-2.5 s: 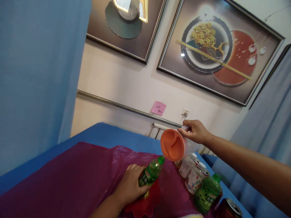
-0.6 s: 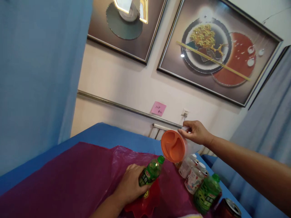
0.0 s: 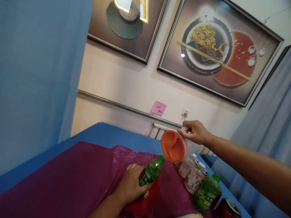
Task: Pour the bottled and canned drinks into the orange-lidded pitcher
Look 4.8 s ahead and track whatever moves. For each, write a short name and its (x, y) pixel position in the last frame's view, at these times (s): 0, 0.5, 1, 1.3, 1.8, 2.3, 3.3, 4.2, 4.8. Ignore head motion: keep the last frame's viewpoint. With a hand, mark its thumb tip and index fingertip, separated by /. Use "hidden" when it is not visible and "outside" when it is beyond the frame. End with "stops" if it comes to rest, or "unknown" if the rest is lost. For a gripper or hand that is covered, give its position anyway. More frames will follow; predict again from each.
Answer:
clear pitcher with orange lid: (180, 146) (180, 146) (179, 146) (178, 146) (178, 146) (177, 147) (177, 147) (170, 160) (172, 159)
left hand: (148, 186)/(148, 176) (149, 185)/(148, 176) (148, 186)/(148, 176) (148, 186)/(148, 176) (148, 186)/(148, 174) (148, 185)/(148, 173) (149, 184)/(149, 170) (148, 175)/(146, 164) (149, 176)/(147, 165)
right hand: (178, 131)/(189, 133) (178, 131)/(188, 133) (177, 132)/(187, 133) (176, 132)/(187, 133) (176, 132)/(186, 134) (175, 134)/(185, 135) (177, 135)/(186, 137) (188, 155)/(185, 165) (181, 176)/(185, 166)

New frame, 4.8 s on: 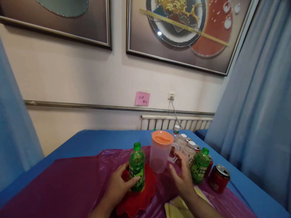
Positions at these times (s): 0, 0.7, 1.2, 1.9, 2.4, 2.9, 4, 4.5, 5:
green plastic tea bottle: (137, 169) (188, 166) (213, 177) (215, 179) stops
left hand: (138, 177)/(135, 165) (143, 181)/(142, 164) (139, 172)/(138, 163) (137, 166)/(134, 157) (124, 160)/(120, 156) (112, 186)/(113, 179) (112, 148)/(91, 132) (114, 148)/(94, 131) (115, 149)/(94, 132)
right hand: (170, 165)/(174, 153) (180, 176)/(186, 161) (209, 176)/(215, 171) (188, 213)/(186, 202) unknown

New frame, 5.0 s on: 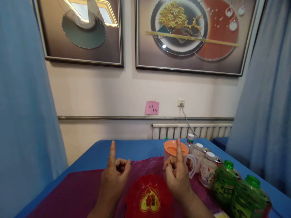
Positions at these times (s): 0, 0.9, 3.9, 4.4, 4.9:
clear pitcher with orange lid: (176, 156) (176, 156) (184, 159) (187, 159) (189, 160)
left hand: (130, 159)/(112, 142) (107, 192)/(100, 180) (177, 159)/(179, 152) (180, 147)/(182, 145) (182, 146)/(180, 146)
right hand: (170, 165)/(178, 141) outside (193, 159)/(192, 155) (194, 157)/(190, 165) (196, 155)/(193, 163)

